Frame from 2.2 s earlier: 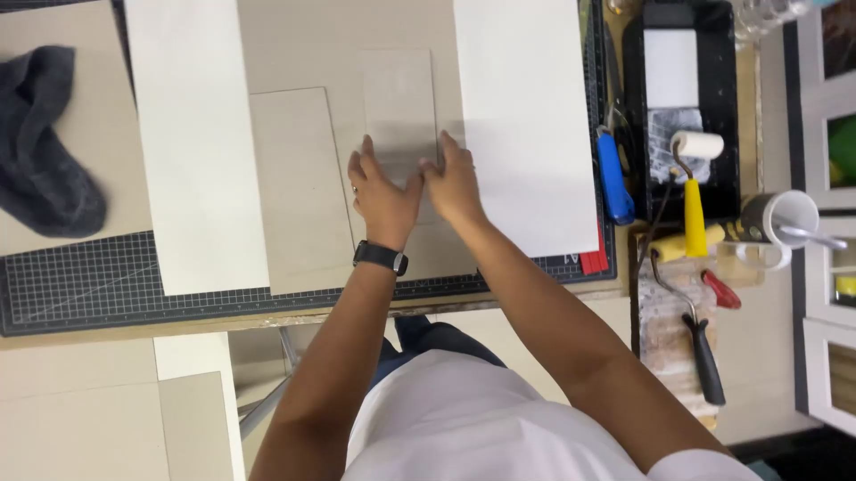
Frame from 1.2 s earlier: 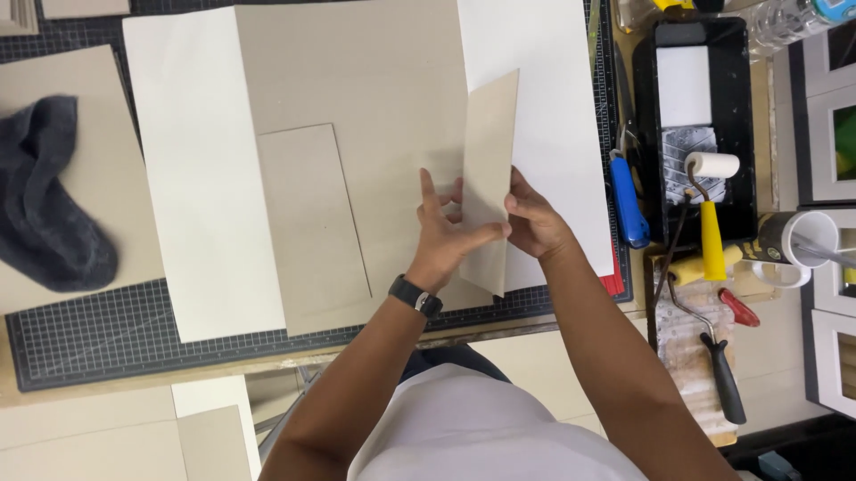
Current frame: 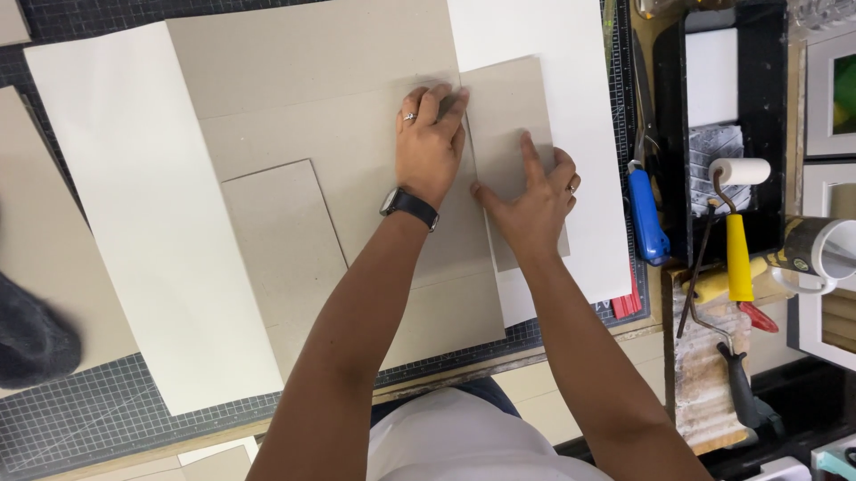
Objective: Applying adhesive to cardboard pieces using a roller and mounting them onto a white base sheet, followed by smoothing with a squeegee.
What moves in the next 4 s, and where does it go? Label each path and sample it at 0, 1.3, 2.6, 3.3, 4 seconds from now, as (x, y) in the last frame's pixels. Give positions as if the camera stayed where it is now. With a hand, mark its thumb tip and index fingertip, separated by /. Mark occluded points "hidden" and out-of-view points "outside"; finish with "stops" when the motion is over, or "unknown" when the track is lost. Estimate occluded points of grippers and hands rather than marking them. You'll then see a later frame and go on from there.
left hand: (449, 118)/(465, 92) (473, 146)/(462, 96) (483, 205)/(461, 107) (484, 228)/(468, 133) (486, 229)/(470, 134)
right hand: (476, 190)/(526, 136) (471, 195)/(523, 142) (483, 222)/(524, 150) (470, 94)/(467, 68) unknown

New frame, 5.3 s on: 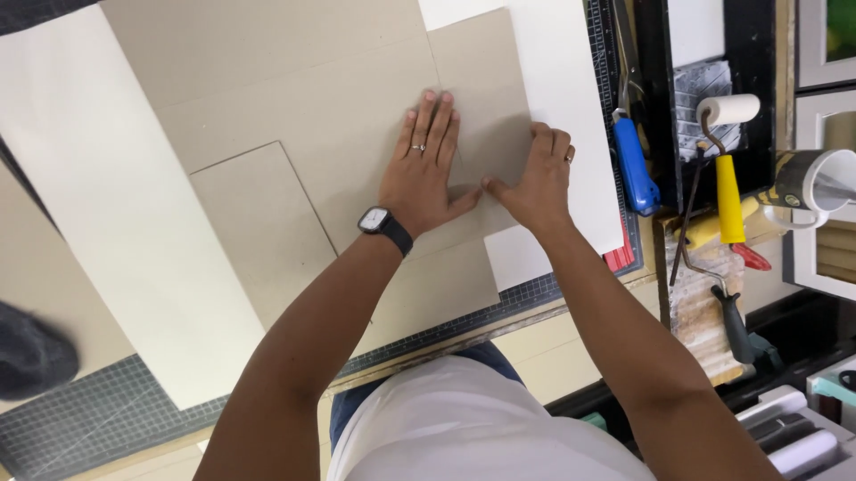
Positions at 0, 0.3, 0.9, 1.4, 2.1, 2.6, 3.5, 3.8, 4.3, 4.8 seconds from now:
small grey cardboard panel: (487, 123) (487, 121) (497, 121) (493, 116) (488, 137) (486, 134) (486, 127) (486, 138) (491, 170) (496, 204)
small grey cardboard panel: (274, 249) (274, 249) (274, 249) (274, 249) (274, 249) (274, 249) (274, 249) (289, 252) (284, 263) (278, 275)
white base sheet with large cardboard backing: (314, 158) (314, 158) (314, 158) (314, 158) (314, 158) (314, 158) (334, 189) (336, 199) stops
left hand: (485, 184)/(458, 107) (467, 149)/(451, 76) (468, 147)/(443, 57) (474, 189)/(454, 75) (473, 187)/(474, 122) (517, 252)/(542, 214) (449, 410)/(445, 382) (468, 392)/(464, 358) (467, 419)/(468, 377) (543, 348)/(577, 328)
right hand: (483, 182)/(534, 125) (483, 185)/(532, 131) (501, 251)/(486, 232) (481, 252)/(482, 230) (492, 62)/(496, 35) (489, 64)/(489, 29) outside (351, 18)/outside unknown

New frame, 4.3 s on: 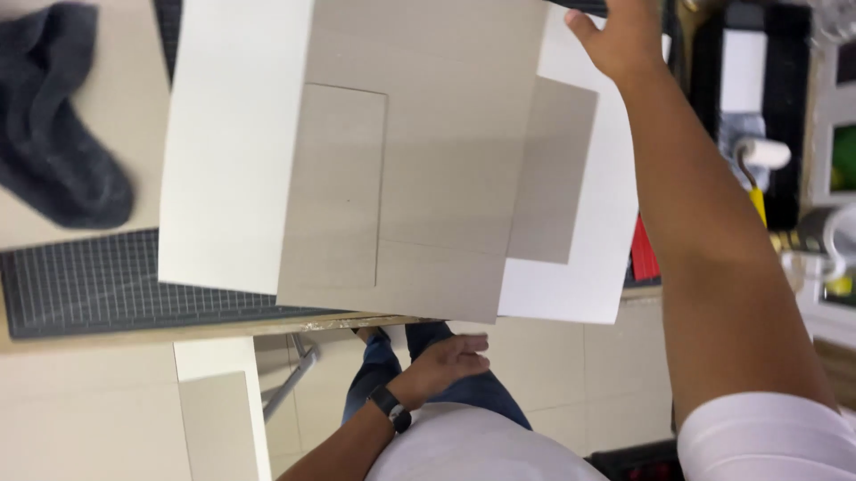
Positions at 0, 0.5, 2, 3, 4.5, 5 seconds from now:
small grey cardboard panel: (549, 151) (548, 181) (365, 324) (217, 224) stops
small grey cardboard panel: (343, 187) (337, 194) (410, 123) (432, 101) (521, 101) (499, 104)
white base sheet with large cardboard backing: (413, 139) (415, 143) (406, 230) (358, 179) (356, 152) (356, 152)
left hand: (487, 365)/(488, 339) (562, 338)/(604, 313) (174, 327)/(188, 338) (415, 145)/(478, 120) (451, 71)/(445, 42) (438, 77)/(443, 45)

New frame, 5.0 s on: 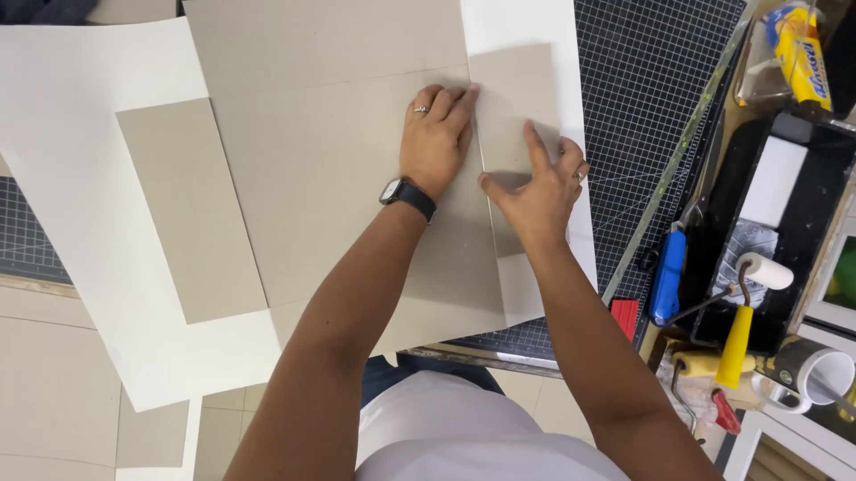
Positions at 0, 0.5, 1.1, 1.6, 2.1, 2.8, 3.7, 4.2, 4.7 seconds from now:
left hand: (463, 116)/(476, 86) (465, 115)/(476, 93) (466, 115)/(476, 95) (472, 125)/(477, 98) (491, 152)/(476, 98) (492, 194)/(477, 100) (502, 196)/(484, 106) (498, 194)/(494, 117) (496, 223)/(487, 123)
right hand: (481, 182)/(527, 128) (482, 185)/(527, 132) (482, 185)/(527, 133) (481, 189)/(528, 133) (481, 196)/(527, 139) (489, 202)/(534, 139) (495, 196)/(559, 151) (497, 199)/(552, 152) (526, 95)/(532, 62)

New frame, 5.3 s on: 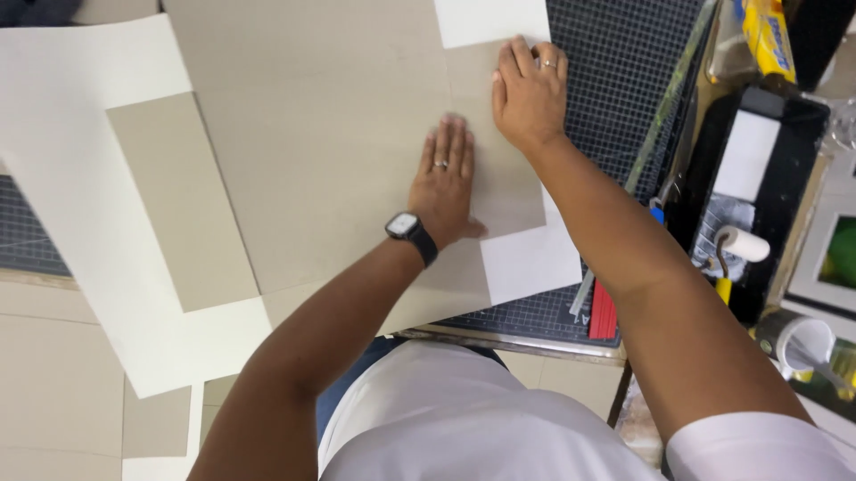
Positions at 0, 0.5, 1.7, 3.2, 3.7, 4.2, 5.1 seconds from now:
small grey cardboard panel: (185, 202) (185, 202) (122, 182) hidden hidden hidden hidden
small grey cardboard panel: (496, 138) (494, 137) (440, 215) hidden hidden hidden hidden
white base sheet with large cardboard backing: (341, 163) (341, 163) (276, 192) hidden hidden (390, 84) (399, 93)
left hand: (486, 227)/(473, 131) (485, 234)/(479, 159) (226, 372)/(226, 349) (164, 375)/(46, 385) (42, 322)/outside outside (329, 152)/(305, 101)
right hand: (498, 67)/(504, 40) (465, 71)/(443, 40) (622, 330)/(643, 316) unknown

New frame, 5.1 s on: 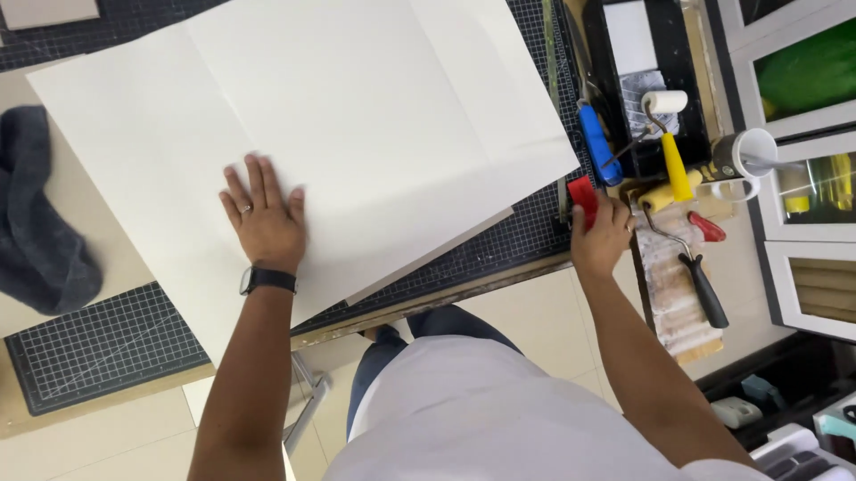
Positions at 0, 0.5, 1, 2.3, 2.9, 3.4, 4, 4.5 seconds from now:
white base sheet with large cardboard backing: (334, 120) (345, 140) (329, 144) stops
red plastic squeegee: (583, 199) (542, 210) (263, 149) (328, 242) (251, 226) (261, 289) (202, 220) hidden
left hand: (301, 191)/(264, 161) (315, 209)/(289, 180) (340, 251)/(317, 220) (336, 317)/(314, 283) (326, 330)/(305, 299) (331, 334)/(314, 303) (349, 356)/(330, 317) (348, 342)/(325, 311)
right hand: (577, 208)/(600, 193) (533, 213)/(551, 189) (281, 154)/(262, 139) (343, 245)/(326, 238) (285, 239)/(249, 222) (276, 284)/(248, 276) (228, 214)/(198, 208) unknown

